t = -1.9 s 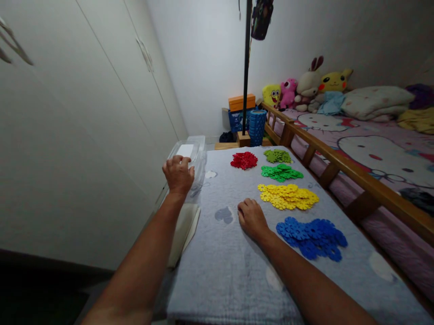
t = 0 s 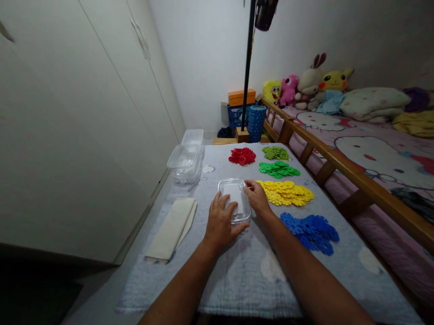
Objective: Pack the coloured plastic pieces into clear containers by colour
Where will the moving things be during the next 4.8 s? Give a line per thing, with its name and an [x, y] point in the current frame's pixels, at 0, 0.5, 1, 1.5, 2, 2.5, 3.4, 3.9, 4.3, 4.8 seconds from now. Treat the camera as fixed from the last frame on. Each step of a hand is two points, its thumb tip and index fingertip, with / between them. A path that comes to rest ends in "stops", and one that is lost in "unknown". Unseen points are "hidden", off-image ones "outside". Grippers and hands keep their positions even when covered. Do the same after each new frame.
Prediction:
clear lid with white label: [233, 197] [234, 196] [235, 197] [233, 194] [233, 198] [209, 184] [205, 203] [209, 201] [210, 198] [211, 197]
left hand: [245, 224]/[238, 206] [245, 225]/[239, 208] [247, 225]/[239, 207] [249, 225]/[239, 203] [245, 221]/[236, 202] [204, 203]/[207, 197] [204, 223]/[193, 214] [216, 227]/[219, 219] [216, 220]/[220, 219] [233, 226]/[231, 208]
right hand: [244, 187]/[242, 182] [245, 188]/[243, 180] [250, 194]/[243, 181] [246, 195]/[243, 184] [245, 195]/[242, 184] [248, 205]/[241, 185] [248, 202]/[249, 193] [251, 202]/[248, 193] [252, 200]/[250, 192] [253, 205]/[250, 194]

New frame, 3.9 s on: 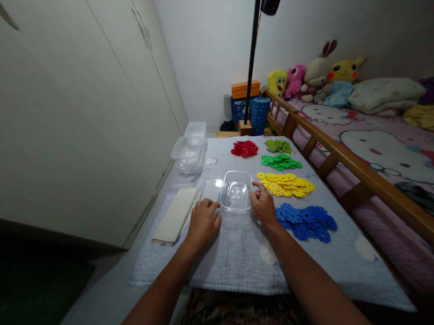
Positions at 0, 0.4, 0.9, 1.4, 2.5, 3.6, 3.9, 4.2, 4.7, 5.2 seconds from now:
clear plastic container: [237, 190] [239, 189] [239, 190] [244, 197] [244, 197] [244, 197] [244, 197] [243, 199] [246, 199] [248, 201]
blue plastic snowflake piece: hidden hidden hidden hidden [265, 207] [247, 211] stops
blue plastic snowflake piece: hidden hidden hidden hidden hidden hidden [278, 210] [249, 204] [250, 210] [250, 210]
left hand: [217, 216]/[220, 209] [218, 209]/[221, 208] [234, 215]/[232, 198] [236, 212]/[234, 209] [239, 217]/[235, 216] [230, 211]/[230, 204] [223, 200]/[223, 194] [227, 189]/[224, 183] [232, 192]/[227, 186] [234, 193]/[230, 187]
right hand: [251, 192]/[249, 184] [253, 190]/[251, 184] [254, 195]/[251, 185] [286, 194]/[280, 192] [266, 203]/[261, 201] [285, 210]/[283, 206] [280, 204]/[280, 208] [251, 200]/[248, 201] [272, 195]/[267, 195] [279, 212]/[278, 208]

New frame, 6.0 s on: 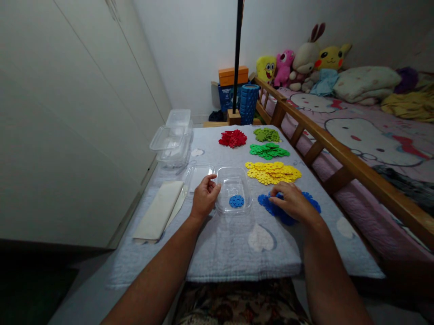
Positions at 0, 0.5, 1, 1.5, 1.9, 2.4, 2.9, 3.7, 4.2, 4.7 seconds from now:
blue plastic snowflake piece: [273, 199] [240, 198] stops
blue plastic snowflake piece: hidden hidden [263, 200] [264, 202] [261, 195] [232, 203] [232, 203] [232, 203] hidden hidden
blue plastic snowflake piece: hidden hidden hidden hidden hidden hidden hidden [264, 187] [232, 202] [228, 204]
right hand: [271, 197]/[271, 198] [244, 194]/[240, 196] [263, 185]/[257, 184] [265, 200]/[264, 198] [264, 192]/[264, 195] [239, 194]/[234, 195] [276, 192]/[275, 193] [267, 183]/[266, 186] [236, 195]/[233, 196] [276, 193]/[271, 192]

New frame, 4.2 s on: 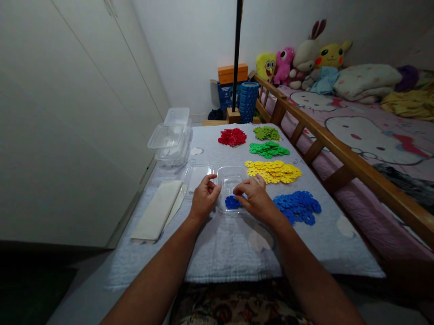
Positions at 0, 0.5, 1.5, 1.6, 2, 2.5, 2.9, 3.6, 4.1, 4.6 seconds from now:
blue plastic snowflake piece: hidden hidden hidden hidden hidden hidden [276, 203] [239, 198] stops
right hand: [236, 195]/[232, 195] [276, 192]/[271, 191] [241, 202]/[242, 192] [237, 203]/[239, 194] [266, 189]/[264, 187] [275, 206]/[272, 200] [274, 201]/[272, 203] [246, 192]/[238, 191] [271, 204]/[268, 200] [270, 199]/[269, 202]

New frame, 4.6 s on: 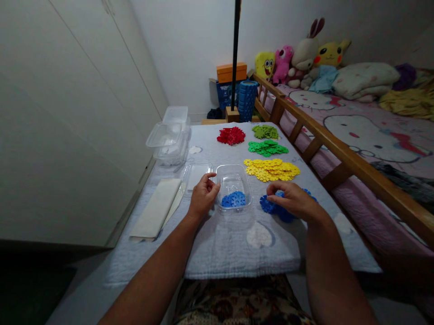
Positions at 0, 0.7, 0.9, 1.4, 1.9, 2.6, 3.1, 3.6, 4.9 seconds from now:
blue plastic snowflake piece: [267, 200] [238, 197] [238, 197] [238, 197] hidden hidden hidden hidden hidden
blue plastic snowflake piece: hidden hidden hidden [273, 200] [245, 187] [238, 188] stops
blue plastic snowflake piece: hidden hidden hidden hidden hidden hidden [266, 204] [256, 190] [230, 185]
right hand: [268, 196]/[267, 199] [250, 185]/[245, 183] [268, 191]/[263, 188] [272, 201]/[269, 200] [248, 182]/[245, 184] [269, 179]/[264, 178] [268, 205]/[264, 201] [257, 187]/[255, 189] [274, 206]/[269, 202]

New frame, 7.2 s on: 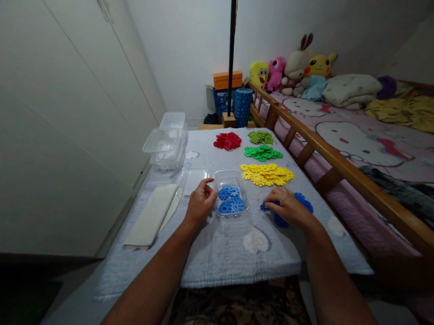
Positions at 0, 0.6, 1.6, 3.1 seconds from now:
blue plastic snowflake piece: [265, 207] [234, 188] stops
right hand: [266, 203]/[263, 207] [236, 184]/[232, 186] [275, 201]/[271, 200] [293, 202]/[291, 196]

